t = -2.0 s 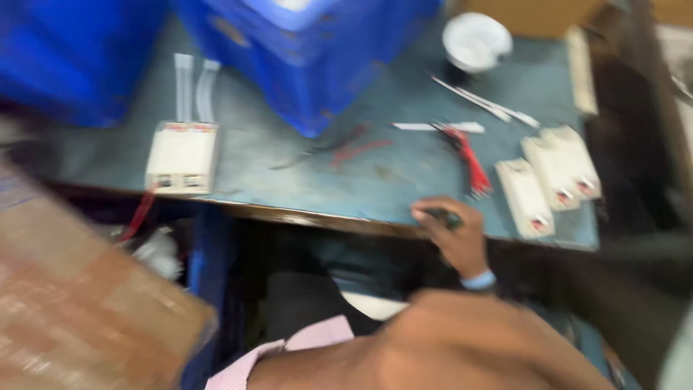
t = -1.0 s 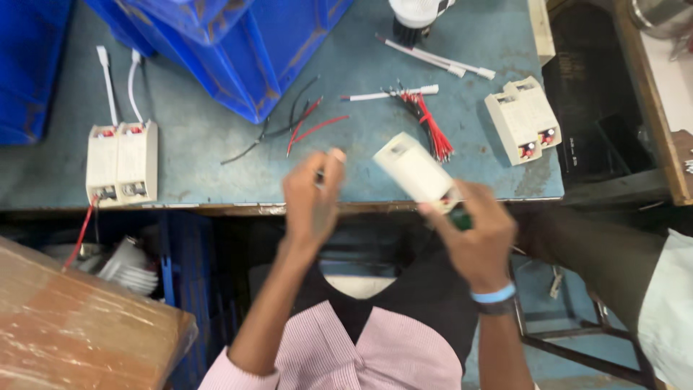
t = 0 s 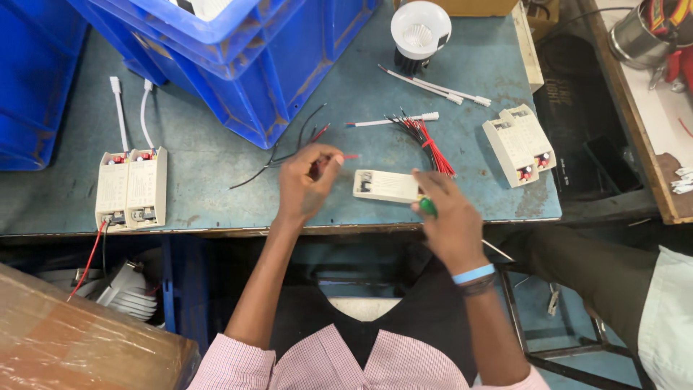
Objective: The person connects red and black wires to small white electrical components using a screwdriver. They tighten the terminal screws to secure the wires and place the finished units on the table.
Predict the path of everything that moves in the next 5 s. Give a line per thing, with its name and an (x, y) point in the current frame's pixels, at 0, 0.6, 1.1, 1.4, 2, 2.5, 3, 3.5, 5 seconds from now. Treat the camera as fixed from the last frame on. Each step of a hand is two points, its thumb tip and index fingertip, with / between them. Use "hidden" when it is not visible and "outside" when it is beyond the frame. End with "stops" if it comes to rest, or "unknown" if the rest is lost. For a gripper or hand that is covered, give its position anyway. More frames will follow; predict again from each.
green-handled screwdriver: (431, 209) (411, 148) (406, 143) (403, 145) (408, 151) (438, 162) (443, 167) (421, 164) (424, 157)
short red wire: (340, 157) (351, 174) (357, 173) (358, 174) (354, 175) (354, 175) (354, 175) (354, 175) hidden
short black wire: (305, 124) (305, 124) (305, 124) (305, 124) (305, 124) (304, 118) (332, 156) (361, 195) hidden
left hand: (338, 158)/(336, 158) (362, 176)/(355, 171) (363, 174)/(356, 168) (366, 174)/(359, 169) (321, 145)/(320, 138) (308, 133)/(294, 133) (325, 167)/(321, 166) (362, 193)/(361, 186) (376, 183)/(369, 180)
right hand: (414, 203)/(414, 170) (453, 85)/(448, 133) (437, 80)/(437, 131) (429, 83)/(430, 133) (433, 96)/(435, 143) (488, 104)/(477, 155) (495, 111)/(481, 162) (459, 110)/(455, 156) (459, 107)/(451, 153)

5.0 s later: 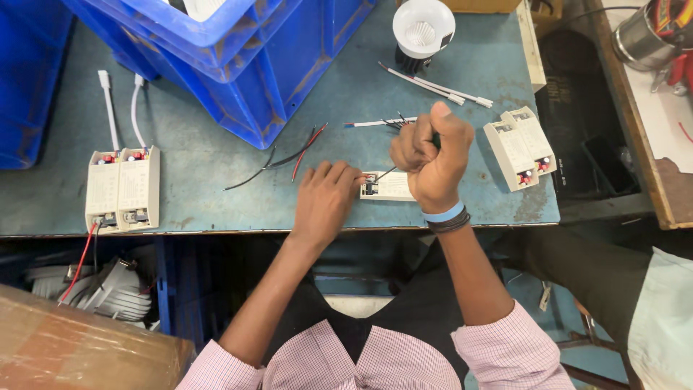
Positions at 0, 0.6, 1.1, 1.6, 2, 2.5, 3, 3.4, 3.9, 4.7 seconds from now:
green-handled screwdriver: (409, 157) (421, 224) (454, 171) (483, 128) (435, 275) (436, 251) (430, 214) (395, 176) (371, 173) (361, 168)
white rectangular LED driver: (394, 186) (384, 193) (351, 195) (364, 202) (379, 193) stops
short red wire: hidden (330, 167) (389, 150) (424, 196) (449, 189) stops
short black wire: hidden hidden (382, 151) (420, 191) (445, 186) stops
white connector cable: (384, 122) (384, 122) (384, 122) (435, 95) (394, 220) (335, 250) (301, 223) (295, 215) (295, 213) (303, 210)
left hand: (364, 180)/(358, 177) (375, 212)/(359, 205) (357, 218)/(337, 192) (358, 222)/(352, 188) (387, 194)/(395, 187) (370, 235)/(369, 217) (338, 202)/(337, 194) (341, 197)/(338, 190) (340, 196)/(338, 189) (344, 194)/(343, 189)
right hand: (445, 107)/(438, 153) (398, 222)/(410, 194) (445, 164)/(437, 149) (463, 115)/(469, 112) (408, 264)/(396, 262) (404, 226)/(390, 223) (403, 198)/(400, 204) (433, 129)/(434, 179) (395, 123)/(406, 165) (377, 123)/(394, 165)

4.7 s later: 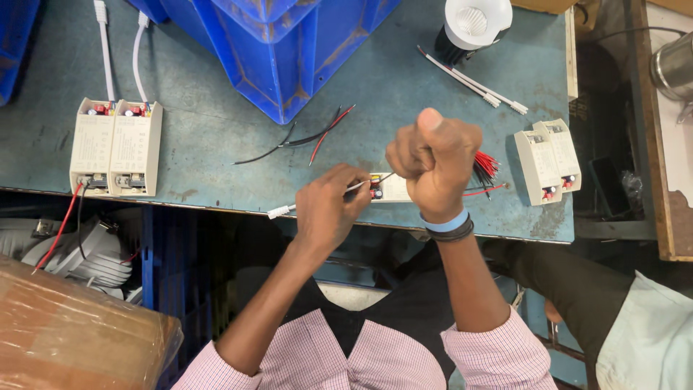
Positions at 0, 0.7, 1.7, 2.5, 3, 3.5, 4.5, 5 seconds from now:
green-handled screwdriver: (404, 165) (411, 166) (406, 167) (405, 173) (407, 175) (416, 162) (436, 162) (429, 164)
white connector cable: (323, 198) (319, 198) (322, 206) (353, 196) (352, 241) (344, 238) (319, 215) (315, 204)
right hand: (436, 118)/(438, 167) (455, 112)/(451, 161) (431, 110)/(436, 156) (420, 119)/(429, 164) (418, 123)/(430, 167) (403, 129)/(417, 169) (428, 131)/(436, 173) (426, 137)/(435, 176)

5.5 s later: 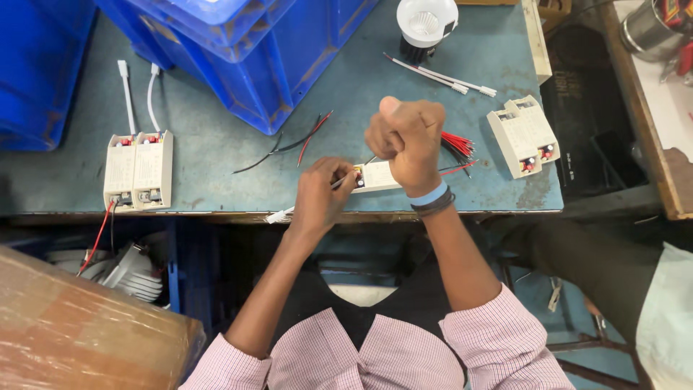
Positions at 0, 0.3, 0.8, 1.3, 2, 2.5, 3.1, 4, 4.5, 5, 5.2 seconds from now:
green-handled screwdriver: (381, 152) (373, 150) (362, 149) (362, 147) (372, 140) (375, 141) (377, 143) (381, 139) stops
white connector cable: (310, 200) (312, 200) (311, 200) (330, 224) (339, 227) (336, 226) (336, 210) (336, 187) (313, 213) (305, 205) (305, 204)
left hand: (353, 175)/(348, 172) (350, 172)/(347, 170) (355, 169)/(346, 166) (352, 169)/(347, 162) (349, 182)/(352, 172) (348, 181)/(349, 172) (348, 183)/(347, 176) (350, 184)/(344, 174) (346, 174)/(341, 176) (352, 174)/(339, 185) (351, 176)/(339, 184)
right hand: (393, 105)/(409, 145) (382, 98)/(400, 142) (354, 100)/(379, 138) (344, 108)/(374, 142) (351, 117)/(379, 148) (355, 121)/(382, 153) (357, 124)/(384, 156) (361, 118)/(384, 152) stops

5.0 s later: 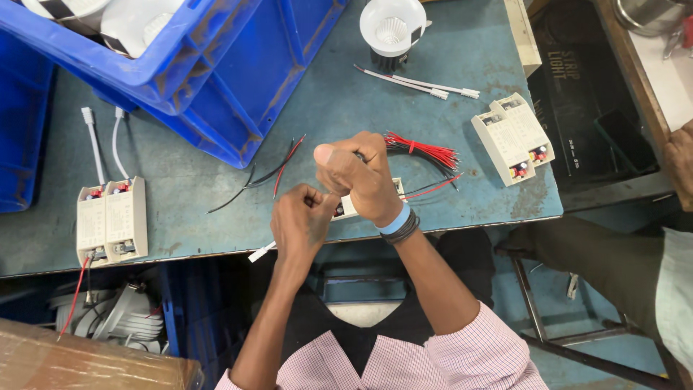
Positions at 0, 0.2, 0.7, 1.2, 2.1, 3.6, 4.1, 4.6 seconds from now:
green-handled screwdriver: (352, 168) (351, 168) (351, 168) (339, 180) (337, 181) (338, 181) (411, 199) (403, 211)
white connector cable: (288, 235) (287, 235) (290, 233) (296, 231) (296, 231) (281, 212) (289, 216) (287, 215)
left hand: (333, 198)/(322, 209) (333, 199)/(322, 209) (326, 201)/(326, 204) (331, 207)/(329, 195) (335, 208)/(331, 195) (325, 211)/(335, 196) (331, 198)/(324, 197) (330, 199)/(324, 199)
right hand: (327, 152)/(357, 183) (325, 154)/(358, 185) (325, 149)/(351, 180) (328, 146)/(363, 176) (330, 145)/(364, 176) (334, 149)/(368, 177) (371, 203)/(391, 199) (375, 209)/(376, 176)

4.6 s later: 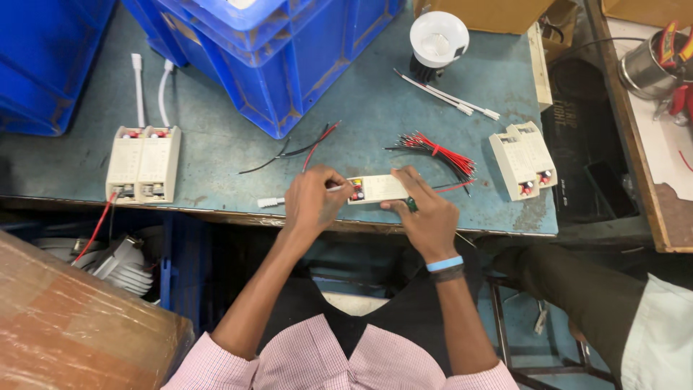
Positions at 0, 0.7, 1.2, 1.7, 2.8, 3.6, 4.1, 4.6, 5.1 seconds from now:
green-handled screwdriver: (416, 207) (461, 206) (457, 204) (455, 205) (465, 189) (468, 185) (453, 203) (452, 196) (452, 189)
white rectangular LED driver: (381, 188) (291, 206) (190, 186) stops
short red wire: (449, 187) (342, 254) (182, 250) hidden hidden (180, 250) stops
white connector cable: (303, 195) (205, 163) (192, 106) stops
white LED driver with cable: (159, 165) (159, 165) (159, 165) (159, 165) (153, 163) (334, 178) (350, 174) (356, 152) (356, 155)
left hand: (348, 186)/(342, 185) (297, 214)/(294, 182) (178, 163)/(201, 138) (230, 195)/(169, 166) (168, 185)/(161, 190) (325, 211)/(316, 211) (350, 206)/(339, 198) (381, 170)/(341, 157) (373, 172)/(343, 141)
right hand: (389, 201)/(397, 171) (425, 196)/(428, 173) (430, 183)/(422, 186) (428, 184)/(421, 192) (435, 177)/(432, 192) (432, 170)/(430, 184) (424, 187)/(421, 197) (408, 164)/(411, 184) (421, 173)/(419, 186)

